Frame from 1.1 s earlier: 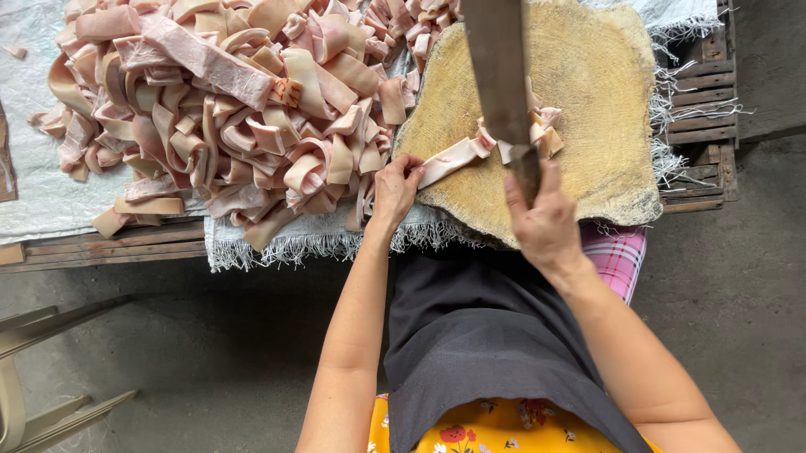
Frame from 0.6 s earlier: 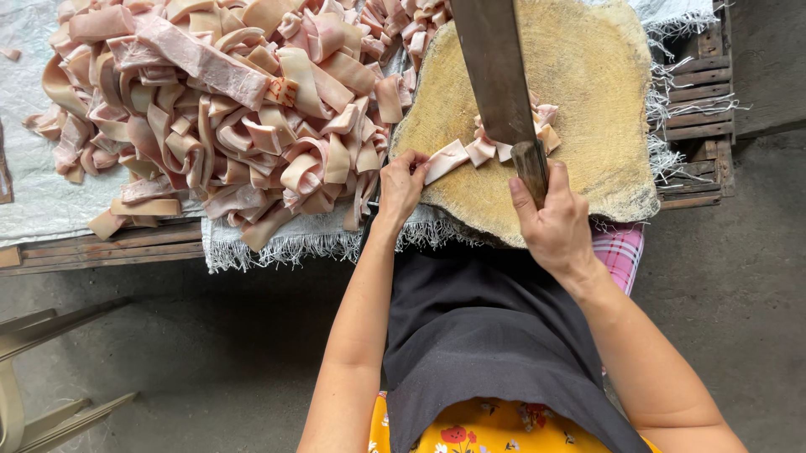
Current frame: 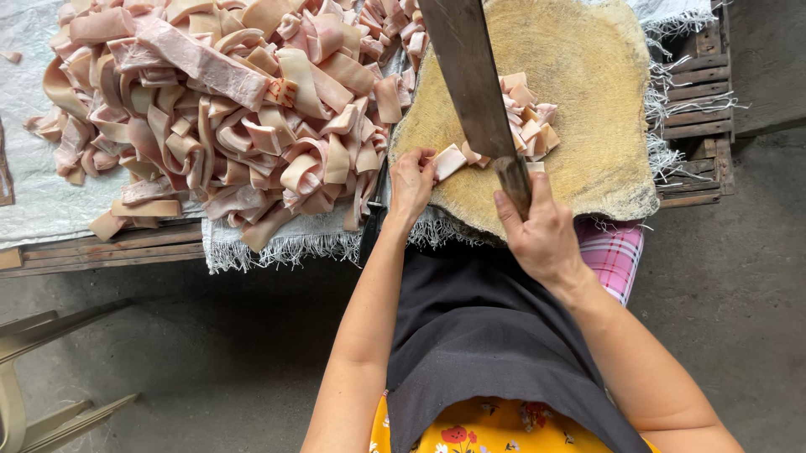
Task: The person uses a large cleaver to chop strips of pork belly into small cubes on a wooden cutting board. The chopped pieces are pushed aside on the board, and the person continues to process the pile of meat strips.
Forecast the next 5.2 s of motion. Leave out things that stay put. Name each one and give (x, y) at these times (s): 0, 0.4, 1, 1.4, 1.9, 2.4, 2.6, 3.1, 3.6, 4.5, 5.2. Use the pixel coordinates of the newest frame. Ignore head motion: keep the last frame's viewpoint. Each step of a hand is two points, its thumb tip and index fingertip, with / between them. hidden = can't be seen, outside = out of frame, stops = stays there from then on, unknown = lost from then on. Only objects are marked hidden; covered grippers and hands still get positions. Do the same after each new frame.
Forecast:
large cleaver: (471, 86) (462, 124) (559, 105) (569, 59) (488, 126) (493, 126) (489, 125) (467, 79) (464, 89) (489, 70) (448, 125)
pork belly strip: hidden hidden hidden hidden (384, 88) (440, 132) (441, 164) (434, 169) (432, 156) (441, 161) (439, 163)
small heap of pork cubes: (526, 118) (526, 118) (515, 107) (514, 85) stops
left hand: (432, 162)/(431, 153) (432, 160)/(428, 151) (529, 154)/(520, 102) (471, 43)/(456, 16) (377, 84)/(374, 84) (410, 141)/(417, 138) (415, 177)/(414, 166) (401, 183)/(393, 174) (401, 182)/(397, 174) (407, 174)/(402, 167) (414, 170)/(410, 165)
right hand: (499, 197)/(515, 190) (499, 205)/(507, 203) (554, 189)/(568, 193) (566, 169)/(576, 170) (515, 203)/(534, 197) (510, 210)/(528, 197) (503, 205)/(520, 199) (499, 193)/(514, 167) (503, 186)/(518, 171) (506, 180)/(528, 164) (480, 198)/(502, 188)

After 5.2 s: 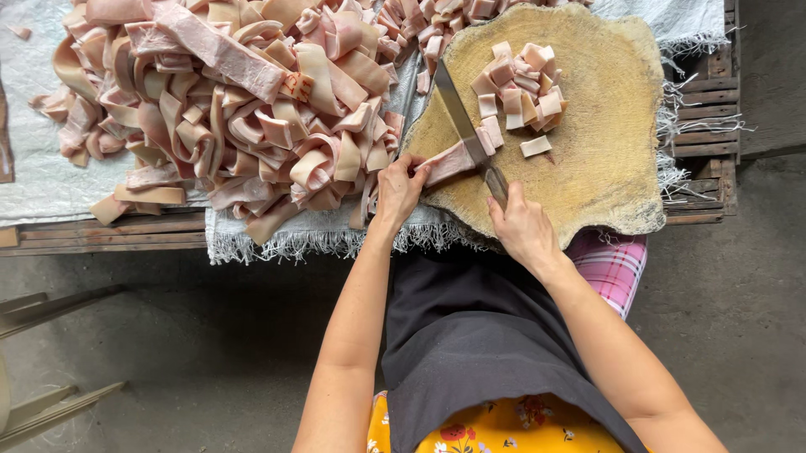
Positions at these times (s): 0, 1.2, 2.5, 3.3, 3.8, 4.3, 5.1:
large cleaver: (462, 123) (492, 81) (480, 126) (496, 87) (469, 127) (453, 132) (473, 105)
left hand: (425, 167)/(421, 162) (427, 163)/(423, 153) (421, 173)/(416, 166) (439, 158)/(435, 154) (441, 158)/(439, 156) (440, 161)/(433, 149) (366, 206)/(366, 195)
right hand: (489, 196)/(510, 189) (521, 186)/(537, 174) (506, 199)/(520, 191) (517, 182)/(526, 183) (501, 200)/(511, 202) (483, 205)/(503, 197) (504, 196)/(514, 201)

